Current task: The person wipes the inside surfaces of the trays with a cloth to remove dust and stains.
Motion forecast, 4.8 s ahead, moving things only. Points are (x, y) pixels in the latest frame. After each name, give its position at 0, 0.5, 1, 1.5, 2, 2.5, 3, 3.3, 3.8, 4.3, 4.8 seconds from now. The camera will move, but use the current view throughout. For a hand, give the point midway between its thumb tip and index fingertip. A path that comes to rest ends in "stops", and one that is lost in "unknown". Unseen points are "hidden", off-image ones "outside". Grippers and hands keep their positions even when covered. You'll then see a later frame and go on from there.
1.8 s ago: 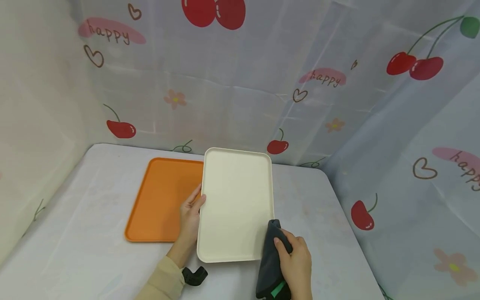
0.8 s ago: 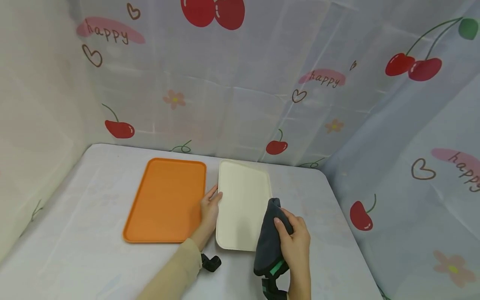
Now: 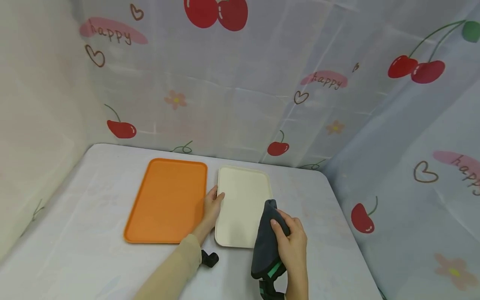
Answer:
orange rectangular tray: (168, 200) (168, 200) (168, 200) (168, 200) (168, 200) (172, 201) (171, 200) (171, 199) (170, 198) (178, 195) (195, 196)
dark gray cleaning cloth: (268, 240) (266, 241) (264, 241) (265, 242) (266, 244) (263, 244) (263, 244) (263, 244) (262, 244) (262, 240) (262, 223)
left hand: (222, 189) (216, 185) (158, 172) (136, 180) (143, 182) (145, 186) (144, 185) (148, 182) (142, 180) (145, 177) (160, 177)
right hand: (277, 215) (274, 216) (272, 216) (273, 216) (273, 218) (271, 218) (271, 219) (270, 218) (270, 218) (270, 215) (270, 198)

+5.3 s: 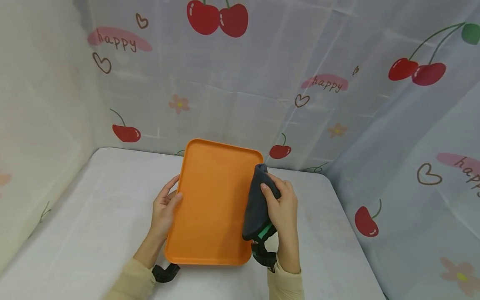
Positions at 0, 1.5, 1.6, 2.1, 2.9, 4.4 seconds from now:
orange rectangular tray: (215, 203) (226, 206) (226, 205) (228, 206) (227, 206) (220, 201)
dark gray cleaning cloth: (259, 203) (238, 185) (232, 184) (215, 185) (205, 191) (243, 191)
left hand: (182, 184) (191, 187) (192, 187) (195, 188) (194, 188) (185, 184)
right hand: (267, 179) (245, 161) (239, 160) (218, 159) (208, 165) (250, 169)

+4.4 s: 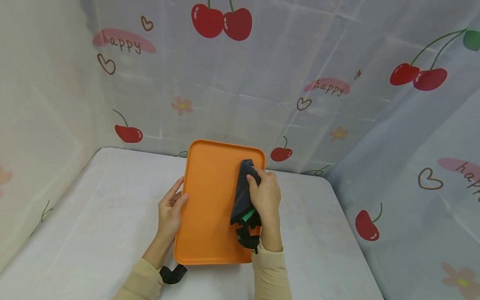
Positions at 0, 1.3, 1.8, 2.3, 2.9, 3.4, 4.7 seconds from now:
dark gray cleaning cloth: (245, 193) (246, 196) (233, 200) (212, 205) (199, 211) (202, 212) (248, 210)
right hand: (252, 171) (257, 174) (240, 177) (214, 179) (199, 184) (203, 185) (255, 187)

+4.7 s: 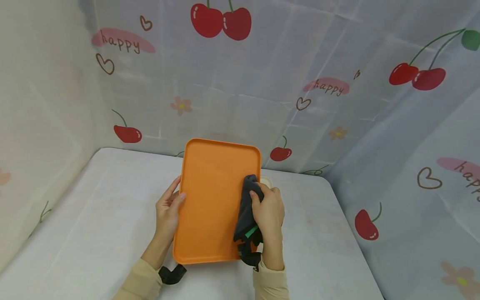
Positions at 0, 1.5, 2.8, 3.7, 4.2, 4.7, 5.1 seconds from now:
dark gray cleaning cloth: (247, 210) (231, 217) (194, 234) (213, 230) (228, 227) (241, 224) (244, 224)
right hand: (254, 187) (237, 193) (192, 207) (214, 204) (231, 201) (247, 201) (251, 202)

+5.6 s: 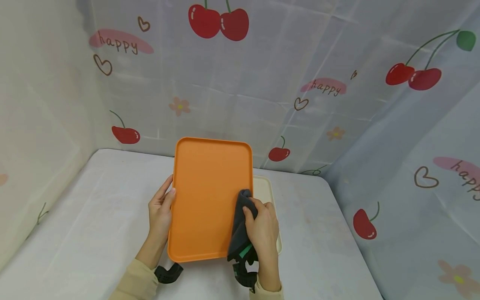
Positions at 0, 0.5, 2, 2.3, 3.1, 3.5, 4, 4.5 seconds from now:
dark gray cleaning cloth: (241, 226) (236, 232) (191, 253) (190, 253) (191, 253) (197, 255) (221, 253) (240, 252)
right hand: (248, 203) (242, 207) (188, 225) (186, 226) (186, 226) (194, 227) (222, 225) (245, 226)

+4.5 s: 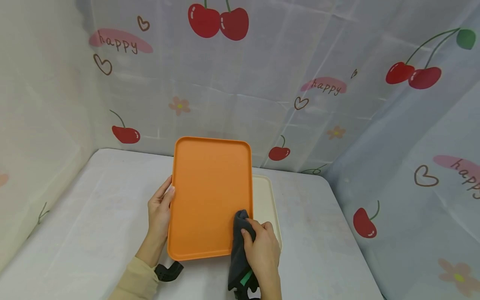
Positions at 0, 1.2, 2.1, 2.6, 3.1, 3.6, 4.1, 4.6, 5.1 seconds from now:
dark gray cleaning cloth: (241, 251) (230, 256) (195, 262) (186, 264) (184, 269) (188, 272) (212, 270) (243, 267) (248, 264)
right hand: (246, 225) (234, 229) (193, 236) (181, 241) (178, 250) (182, 254) (208, 248) (242, 241) (247, 236)

